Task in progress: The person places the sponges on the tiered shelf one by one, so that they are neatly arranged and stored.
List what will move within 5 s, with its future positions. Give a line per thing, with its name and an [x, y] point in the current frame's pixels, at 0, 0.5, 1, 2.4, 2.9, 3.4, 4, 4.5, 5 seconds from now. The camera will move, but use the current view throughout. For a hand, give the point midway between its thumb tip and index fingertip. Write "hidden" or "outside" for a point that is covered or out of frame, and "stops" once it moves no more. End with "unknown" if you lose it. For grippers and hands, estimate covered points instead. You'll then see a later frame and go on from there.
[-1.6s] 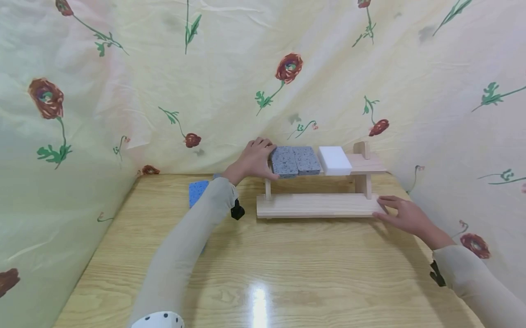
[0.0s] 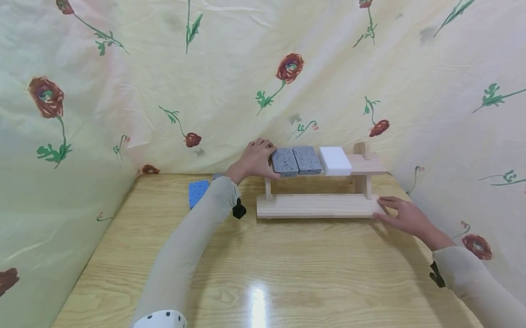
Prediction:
left hand: [288, 163] [288, 162] [284, 163] [216, 205] [202, 224] [199, 230] [198, 231] [200, 230] [203, 230]

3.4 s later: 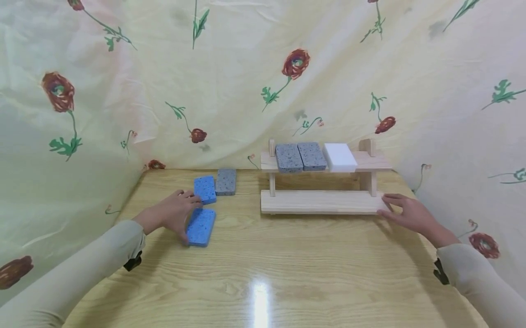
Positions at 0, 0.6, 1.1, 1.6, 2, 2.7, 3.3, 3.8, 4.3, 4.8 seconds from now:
blue sponge: [201, 228] [199, 228] [200, 227] [204, 225] [203, 226] [207, 227] [218, 219] [229, 210] [239, 207] [249, 204]
left hand: [205, 225] [204, 226] [205, 225] [208, 225] [208, 225] [211, 224] [220, 215] [232, 207] [245, 202] [255, 200]

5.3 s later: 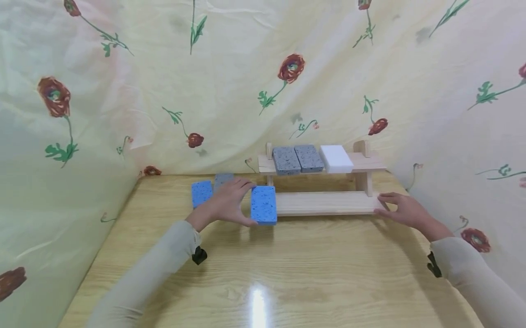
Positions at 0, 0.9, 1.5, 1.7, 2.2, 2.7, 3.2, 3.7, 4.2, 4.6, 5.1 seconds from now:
blue sponge: [264, 205] [293, 204] [312, 202] [319, 202] [330, 203] [334, 200] [340, 199] stops
left hand: [266, 203] [295, 204] [314, 202] [320, 202] [331, 202] [336, 200] [341, 200] stops

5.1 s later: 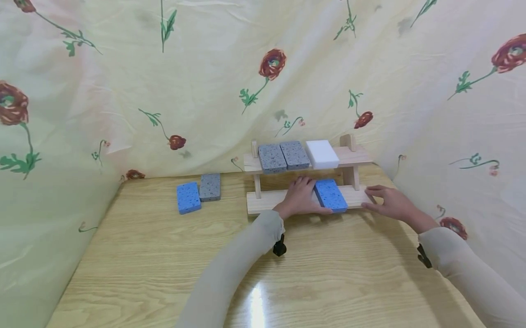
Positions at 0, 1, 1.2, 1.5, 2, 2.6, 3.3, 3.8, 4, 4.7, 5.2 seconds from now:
left hand: [332, 195] [332, 195] [331, 195] [329, 195] [319, 194] [304, 196] [271, 196] [245, 189] [236, 188] [218, 186] [214, 186]

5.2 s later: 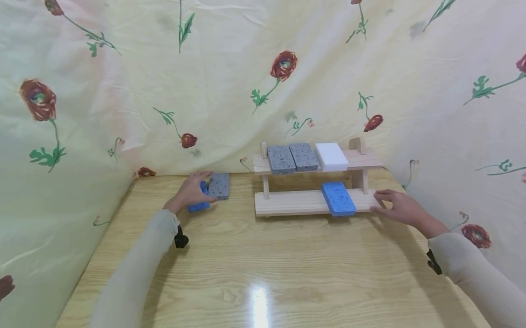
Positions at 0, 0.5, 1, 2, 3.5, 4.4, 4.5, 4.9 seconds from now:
gray speckled sponge: [219, 186] [219, 186] [219, 184] [219, 185] [220, 191] [233, 195] [236, 197] [245, 201]
left hand: [223, 186] [222, 186] [223, 186] [224, 186] [226, 190] [239, 195] [241, 196] [249, 201]

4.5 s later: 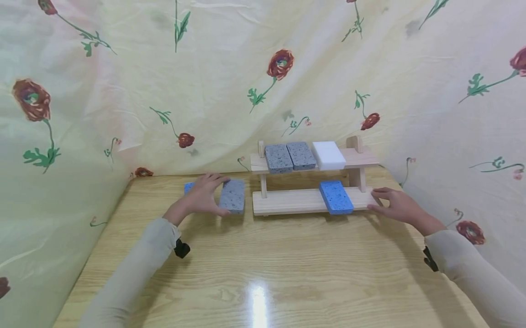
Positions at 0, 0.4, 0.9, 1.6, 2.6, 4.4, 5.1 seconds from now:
gray speckled sponge: [233, 196] [241, 200] [255, 206] [270, 208] [291, 205] [312, 197] [312, 197]
left hand: [239, 195] [247, 200] [261, 205] [276, 206] [296, 205] [316, 197] [317, 197]

